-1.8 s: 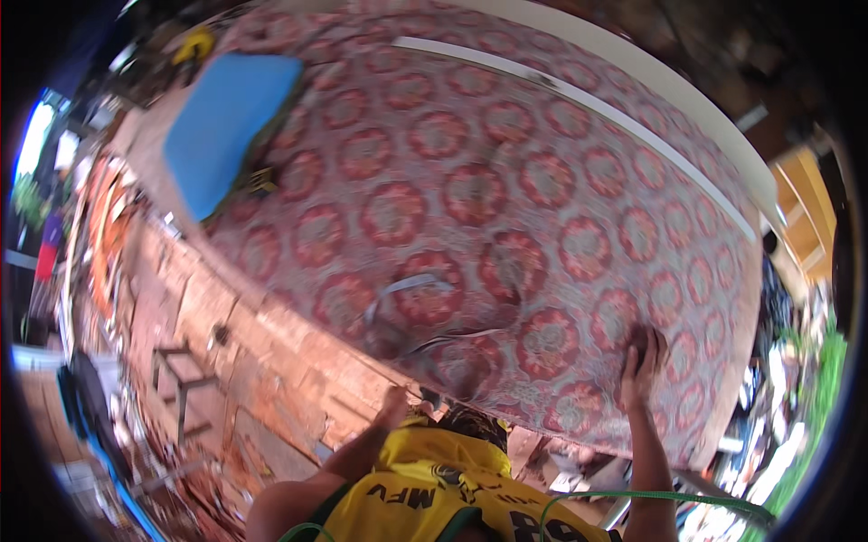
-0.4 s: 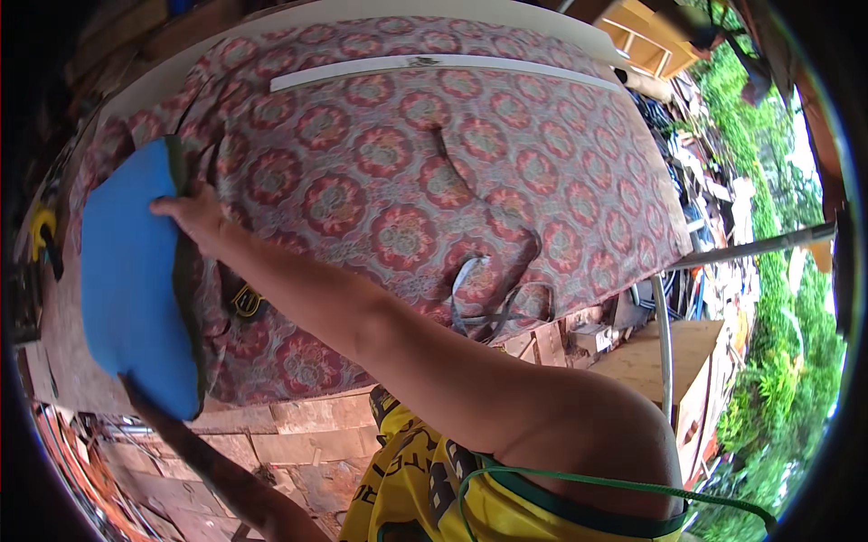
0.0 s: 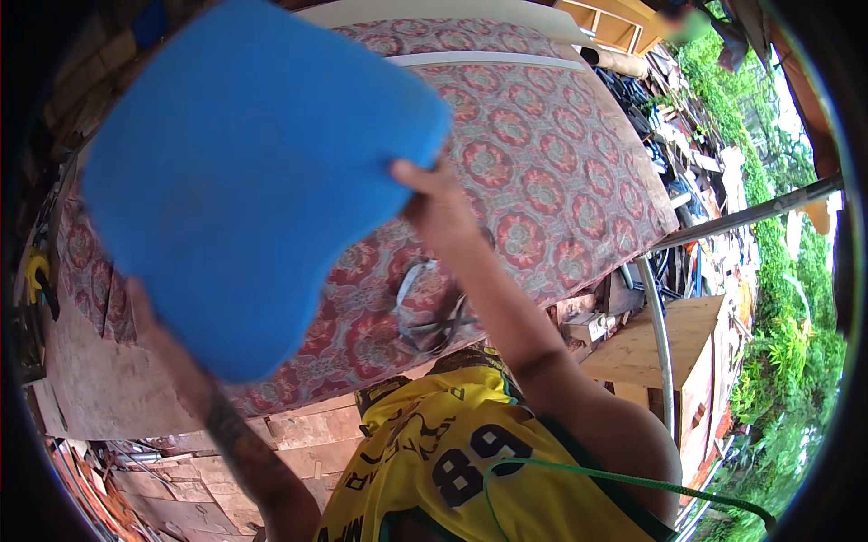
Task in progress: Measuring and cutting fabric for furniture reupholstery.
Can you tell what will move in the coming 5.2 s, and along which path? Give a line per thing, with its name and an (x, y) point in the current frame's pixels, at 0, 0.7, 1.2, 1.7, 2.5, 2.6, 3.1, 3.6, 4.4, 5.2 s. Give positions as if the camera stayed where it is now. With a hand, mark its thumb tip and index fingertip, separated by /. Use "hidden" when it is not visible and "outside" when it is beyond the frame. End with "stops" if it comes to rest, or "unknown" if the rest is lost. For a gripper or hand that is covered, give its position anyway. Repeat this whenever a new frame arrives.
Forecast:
blue foam seat cushion: (251, 176) (596, 170) (575, 159) (567, 162) (597, 160) (579, 168) (573, 183) (567, 176) (563, 177) (573, 177)
left hand: (129, 285)/(143, 265) (561, 182)/(556, 185) (538, 168)/(531, 172) (524, 190)/(514, 195) (509, 176)/(495, 184) (507, 167)/(491, 175) (527, 158)/(511, 164) (558, 162)/(547, 161) (529, 166)/(511, 166) (515, 166)/(494, 172)
right hand: (396, 166)/(395, 130) (671, 239)/(660, 231) (655, 215)/(642, 209) (639, 214)/(627, 208) (663, 207)/(642, 210) (668, 190)/(651, 192) (641, 176)/(630, 179) (632, 167)/(623, 178) (631, 165)/(623, 173) (643, 172)/(638, 175)

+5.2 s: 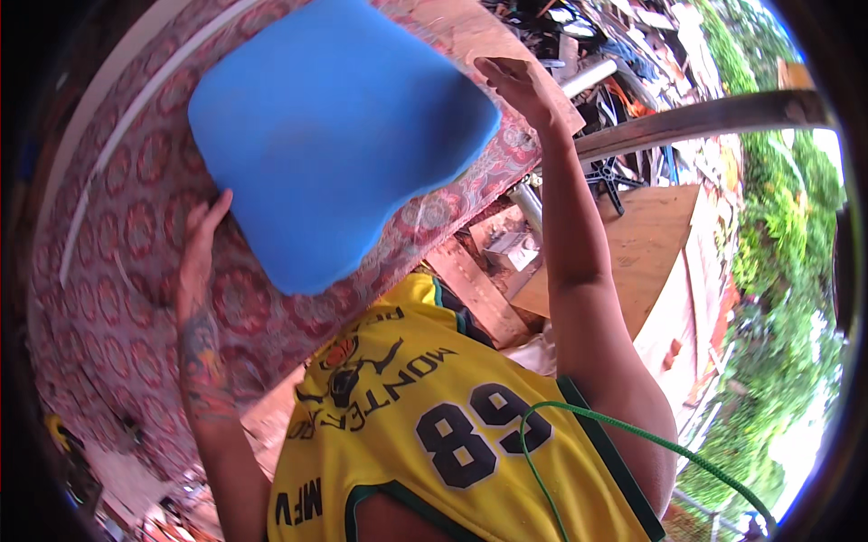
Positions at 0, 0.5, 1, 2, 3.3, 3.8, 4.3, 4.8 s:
grey cloth measuring tape: (133, 324) (133, 324) (133, 324) (133, 324) (133, 324) (190, 355) (197, 349) (197, 349)
red floral upholstery fabric: (170, 257) (170, 257) (165, 229) (181, 226) (173, 293) stops
left hand: (223, 191)/(228, 194) (193, 196)/(182, 183) (475, 144)/(490, 116) (472, 145)/(488, 113) (224, 263)/(215, 257) (234, 334)/(213, 329) (217, 355)/(198, 352) (215, 356)/(198, 353)
right hand: (478, 64)/(479, 68) (507, 119)/(510, 111) (503, 117)/(497, 110) (501, 116)/(495, 114) (358, 135)/(353, 110) (278, 263)/(257, 243) stops

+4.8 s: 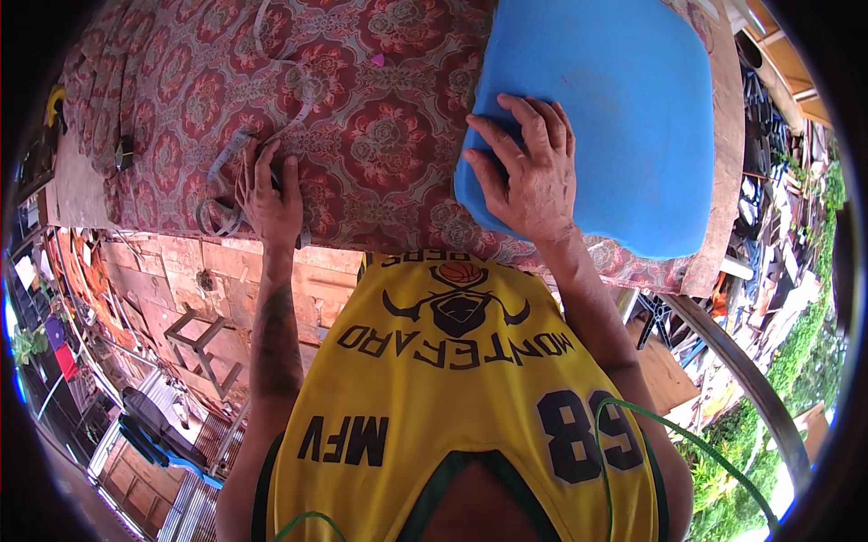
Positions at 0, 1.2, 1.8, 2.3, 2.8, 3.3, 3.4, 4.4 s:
right hand: (474, 153)/(478, 122) (475, 152)/(479, 121) (475, 153)/(479, 121) (475, 152)/(480, 121) (475, 153)/(480, 121) (584, 175)/(600, 151) (666, 243)/(670, 235) (662, 241)/(667, 241)

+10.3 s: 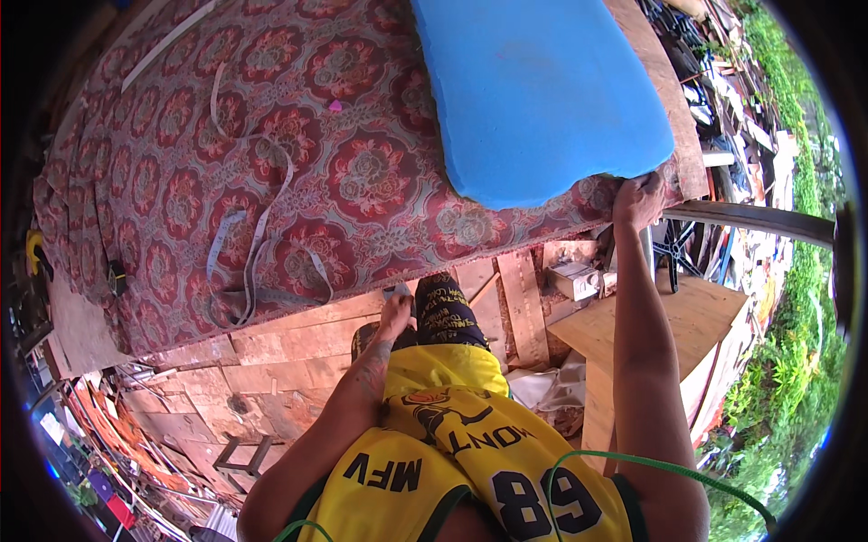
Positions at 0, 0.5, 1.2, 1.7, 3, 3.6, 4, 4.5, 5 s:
left hand: (411, 302)/(409, 295) (382, 310)/(377, 312) (228, 232)/(220, 206) (236, 227)/(214, 209) (239, 227)/(217, 209) (239, 227)/(216, 209) (239, 226)/(216, 209) (239, 229)/(217, 212) (235, 234)/(216, 216)

